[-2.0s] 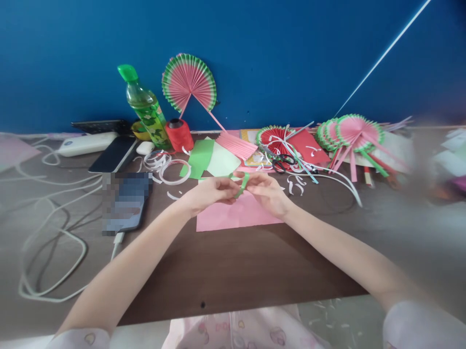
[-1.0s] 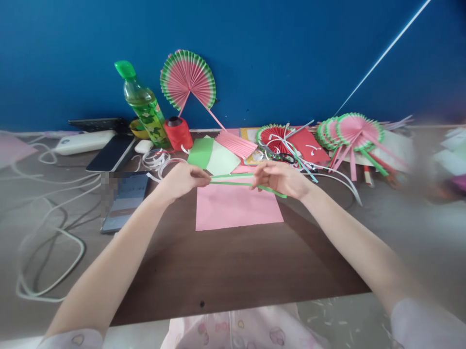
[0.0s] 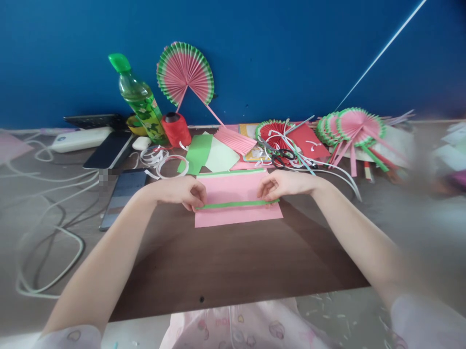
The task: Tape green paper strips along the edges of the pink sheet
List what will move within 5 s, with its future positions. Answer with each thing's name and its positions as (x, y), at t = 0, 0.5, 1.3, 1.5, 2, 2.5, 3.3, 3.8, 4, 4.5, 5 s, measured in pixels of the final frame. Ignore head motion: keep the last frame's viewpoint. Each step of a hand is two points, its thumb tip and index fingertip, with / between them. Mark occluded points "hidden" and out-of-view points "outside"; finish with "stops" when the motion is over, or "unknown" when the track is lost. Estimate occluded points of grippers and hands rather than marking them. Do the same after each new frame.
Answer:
green paper strip: (235, 205) (238, 215) (237, 219) stops
left hand: (202, 208)/(202, 207) (205, 219)/(205, 221) (204, 219)/(201, 224) (206, 218)/(200, 223) (205, 218)/(198, 220) (203, 221)/(198, 223) (205, 221)/(198, 223) (204, 221)/(199, 225) (204, 222)/(199, 225) (204, 222)/(200, 224) (201, 224)/(196, 221)
right hand: (266, 203)/(259, 200) (270, 210)/(263, 212) (268, 215)/(268, 218) (267, 217)/(267, 218) stops

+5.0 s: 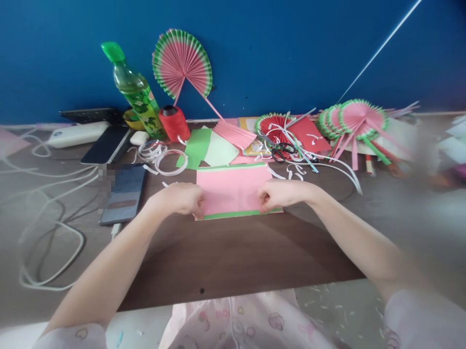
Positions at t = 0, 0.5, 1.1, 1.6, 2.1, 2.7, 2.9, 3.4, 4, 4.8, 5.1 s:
green paper strip: (237, 214) (237, 214) (238, 214) (239, 214) (240, 213) (261, 212) (261, 212) (261, 212) (241, 213) (236, 216) (236, 216)
left hand: (201, 219)/(195, 216) (200, 218)/(195, 216) (239, 209)/(246, 192) (240, 212)/(245, 190) (238, 211)/(246, 191) (236, 210)/(256, 212) (236, 210)/(256, 212) (235, 210)/(256, 212) (235, 209)/(255, 205) (199, 201)/(214, 191) (252, 227)/(260, 203)
right hand: (263, 212)/(267, 211) (263, 212)/(266, 212) (264, 212)/(268, 212) (264, 211)/(268, 212) (264, 211)/(267, 212) (265, 210)/(271, 211) (267, 211)/(273, 210) (270, 211)/(277, 210) (279, 212)/(287, 199) (281, 206)/(289, 200) (248, 151)/(245, 156)

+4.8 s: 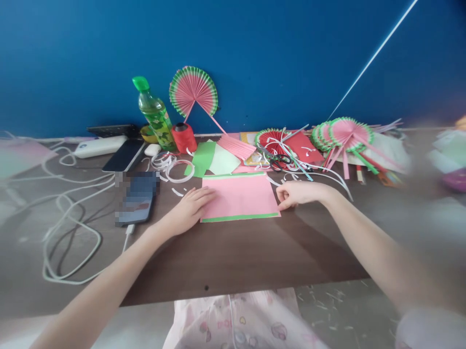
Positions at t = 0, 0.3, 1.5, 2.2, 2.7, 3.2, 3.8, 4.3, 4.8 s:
pale green paper sheet: (224, 161) (224, 161) (214, 157) (213, 158) (211, 157) (195, 152) (200, 153) stops
black-handled scissors: (276, 159) (276, 159) (276, 159) (273, 158) (259, 164) (241, 171) (241, 175) stops
left hand: (205, 204)/(219, 196) (253, 228)/(260, 207) (213, 164)/(214, 158) (210, 166)/(213, 156) (209, 165)/(211, 155) (197, 161)/(196, 149) (201, 163)/(201, 151) stops
right hand: (279, 210)/(286, 205) (249, 160)/(246, 165) (247, 158)/(245, 161) (276, 167)/(279, 158) unknown

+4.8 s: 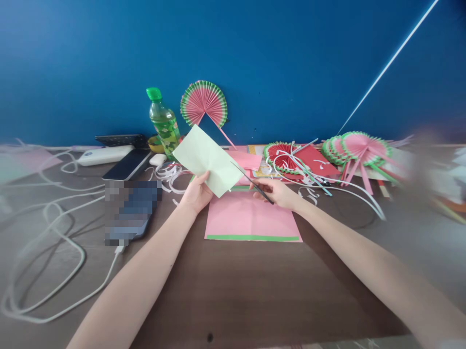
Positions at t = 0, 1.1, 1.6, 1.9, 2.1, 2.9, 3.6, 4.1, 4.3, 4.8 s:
pale green paper sheet: (208, 161) (222, 167) (222, 167) (224, 169) (225, 170) (232, 176) (233, 175) (232, 175) (233, 176) (239, 183)
left hand: (209, 172)/(208, 159) (223, 179)/(227, 167) (222, 179)/(225, 168) (224, 180)/(228, 168) (227, 183)/(231, 171) (232, 188)/(236, 178) (225, 179)/(230, 174) (225, 179)/(229, 174) (226, 180)/(230, 175) (231, 185)/(237, 180)

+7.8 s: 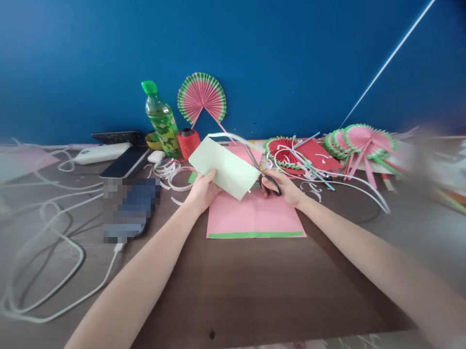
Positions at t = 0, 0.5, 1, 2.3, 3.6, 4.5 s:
pale green paper sheet: (225, 168) (231, 182) (237, 198) (237, 199) (227, 171) (218, 164)
black-handled scissors: (261, 173) (263, 171) (273, 157) (295, 154) (291, 153) (277, 169)
thin pale green paper strip: (229, 136) (246, 150) (274, 140) (320, 142) (300, 142) hidden
left hand: (217, 170)/(219, 162) (227, 178)/(229, 171) (237, 189)/(237, 189) (237, 190)/(236, 191) (220, 173)/(222, 161) (214, 172)/(214, 159)
right hand: (260, 179)/(260, 184) (262, 176)/(256, 175) (276, 157)/(272, 167) (287, 145)/(290, 155) (284, 163)/(287, 154) (277, 180)/(273, 176)

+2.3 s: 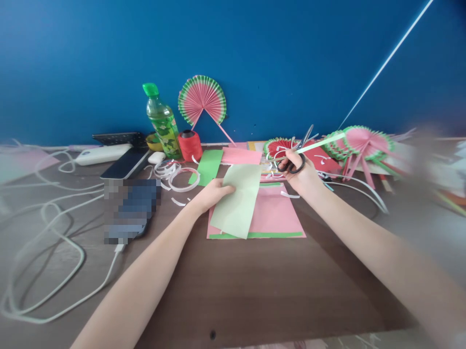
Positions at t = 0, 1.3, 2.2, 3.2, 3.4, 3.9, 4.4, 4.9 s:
pale green paper sheet: (237, 200) (227, 172) (218, 165) stops
black-handled scissors: (295, 155) (291, 154) (277, 170) (270, 174) (269, 174) (269, 175) (268, 174) (271, 178)
thin pale green paper strip: (319, 143) (300, 143) hidden hidden hidden hidden hidden hidden
left hand: (238, 190)/(237, 192) (220, 174)/(222, 162) (215, 173)/(214, 160) stops
right hand: (287, 146)/(289, 156) (284, 164)/(287, 155) (277, 180)/(273, 177) (270, 187)/(259, 182) (270, 188)/(258, 181) (270, 186)/(261, 183) (270, 185)/(263, 184) (272, 189)/(267, 188)

